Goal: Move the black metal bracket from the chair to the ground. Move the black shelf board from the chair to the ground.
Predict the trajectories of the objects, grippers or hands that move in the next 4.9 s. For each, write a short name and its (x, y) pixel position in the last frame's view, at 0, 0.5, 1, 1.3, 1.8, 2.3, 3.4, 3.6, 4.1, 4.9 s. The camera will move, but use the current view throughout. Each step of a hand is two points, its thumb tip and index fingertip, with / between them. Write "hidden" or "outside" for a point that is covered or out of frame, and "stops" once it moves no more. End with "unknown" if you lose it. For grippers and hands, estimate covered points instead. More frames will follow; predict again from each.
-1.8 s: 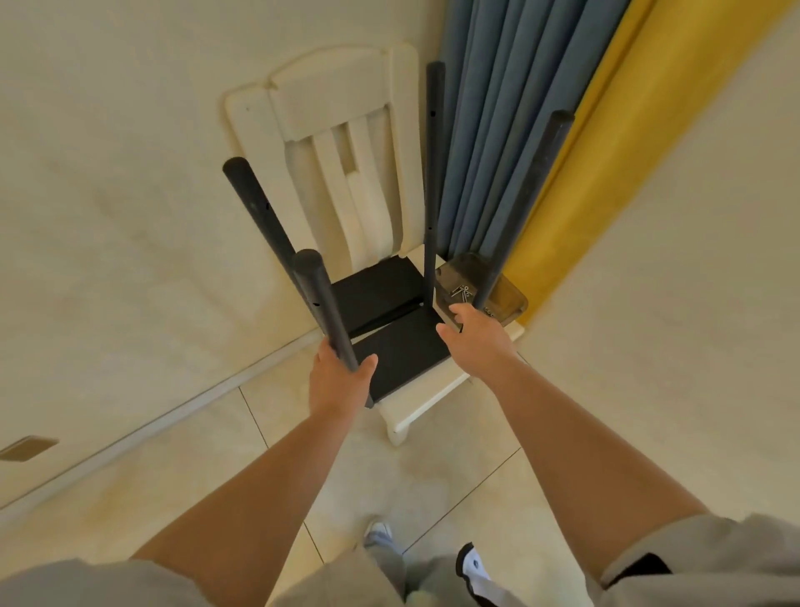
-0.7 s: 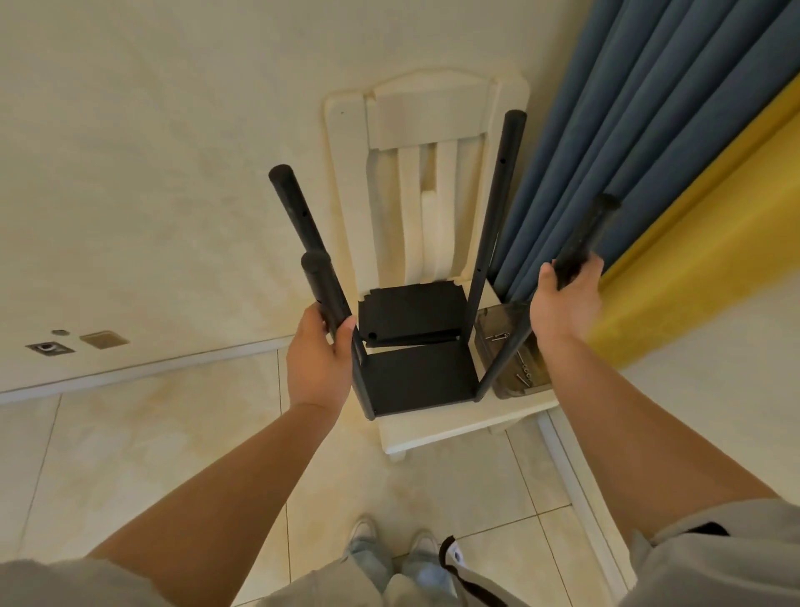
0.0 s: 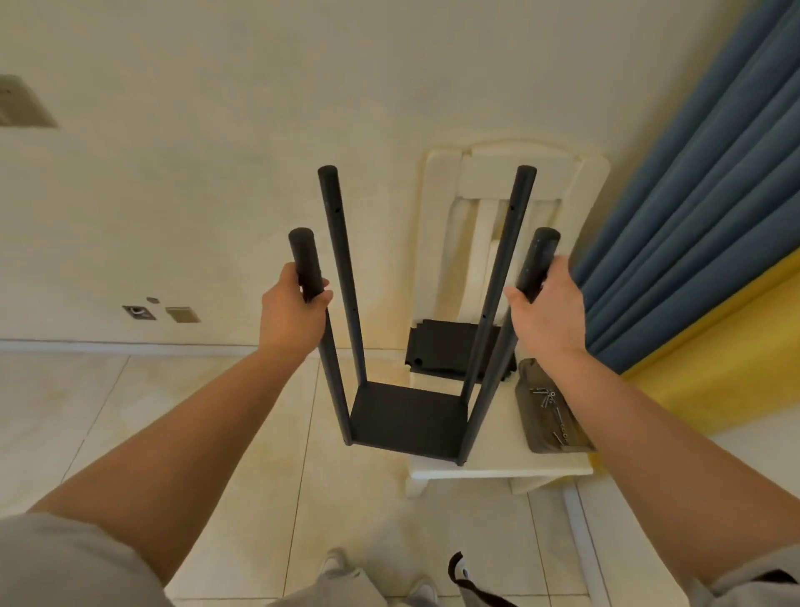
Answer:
black four-legged metal bracket: (408, 418) (187, 406) (13, 377) outside outside outside outside outside outside outside
left hand: (325, 285)/(315, 271) (73, 295)/(66, 285) outside outside outside outside outside outside outside outside
right hand: (507, 283)/(530, 264) (247, 255)/(265, 247) (70, 244)/(92, 227) outside outside outside outside outside outside outside

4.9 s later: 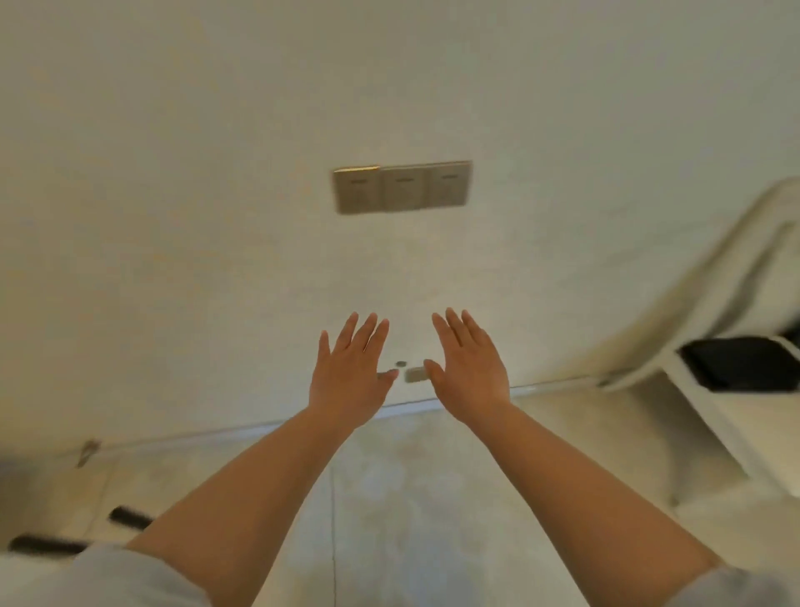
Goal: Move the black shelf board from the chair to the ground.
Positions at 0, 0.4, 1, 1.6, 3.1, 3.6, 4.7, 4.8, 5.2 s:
stack of black shelf boards: (740, 364) (740, 364) (740, 364) (740, 364) (747, 363) (741, 365) outside outside (771, 311)
left hand: (396, 360)/(383, 310) (704, 336)/(698, 282) outside outside (731, 348)/(719, 338) (723, 348)/(712, 340) outside/(787, 325) outside/(788, 313) (748, 291)/(725, 284)
right hand: (427, 349)/(439, 303) (739, 341)/(768, 303) outside outside (770, 378)/(780, 384) (763, 378)/(766, 384) outside outside outside/(793, 311)

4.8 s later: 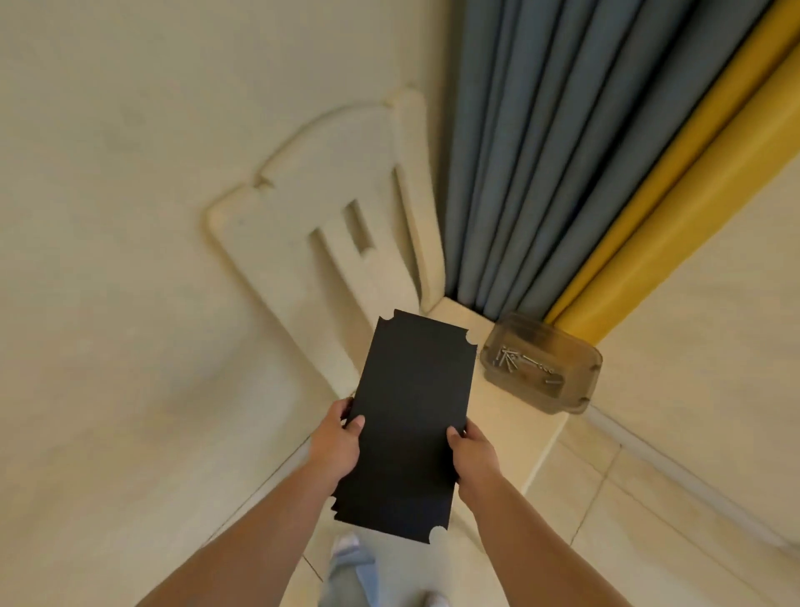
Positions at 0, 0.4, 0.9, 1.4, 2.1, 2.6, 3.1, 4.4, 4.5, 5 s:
stack of black shelf boards: (406, 426) (206, 574) outside hidden hidden outside outside outside outside outside
left hand: (358, 411)/(353, 397) outside/(106, 564) outside unknown
right hand: (452, 432)/(455, 417) (286, 522)/(285, 488) outside outside unknown

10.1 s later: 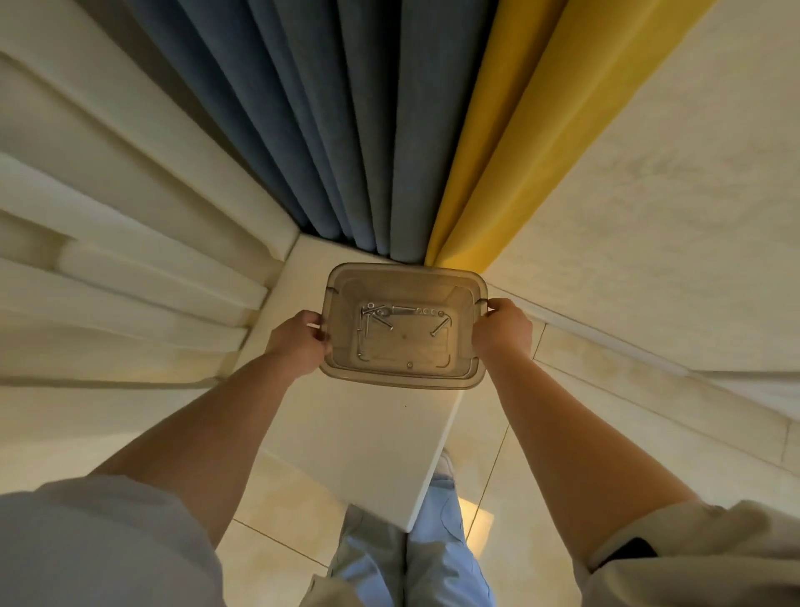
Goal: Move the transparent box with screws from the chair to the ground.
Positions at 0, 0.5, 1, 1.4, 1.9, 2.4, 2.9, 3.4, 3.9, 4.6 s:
transparent box with screws: (404, 325) (275, 402) outside outside outside outside outside outside outside outside
left hand: (330, 342)/(323, 324) (151, 492)/(147, 469) outside outside unknown
right hand: (495, 322)/(492, 298) (373, 357)/(370, 324) outside outside outside outside outside outside outside outside

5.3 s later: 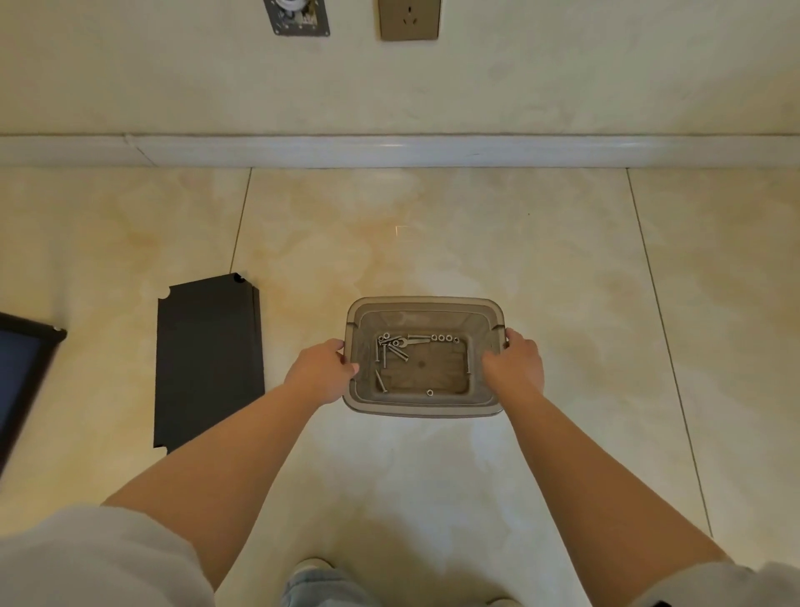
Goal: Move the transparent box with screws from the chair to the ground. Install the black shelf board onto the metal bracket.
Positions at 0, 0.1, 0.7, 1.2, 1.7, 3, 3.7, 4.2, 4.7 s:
black four-legged metal bracket: (19, 373) (19, 373) (19, 373) (19, 373) (19, 373) (19, 373) (9, 384) (26, 386) (86, 402)
left hand: (356, 359)/(346, 343) (353, 359)/(349, 345) (330, 369)/(325, 332) (173, 380)/(173, 307) outside outside outside outside outside
right hand: (490, 355)/(497, 335) (492, 356)/(504, 330) (470, 358)/(482, 318) (363, 373)/(386, 292) outside outside outside outside outside

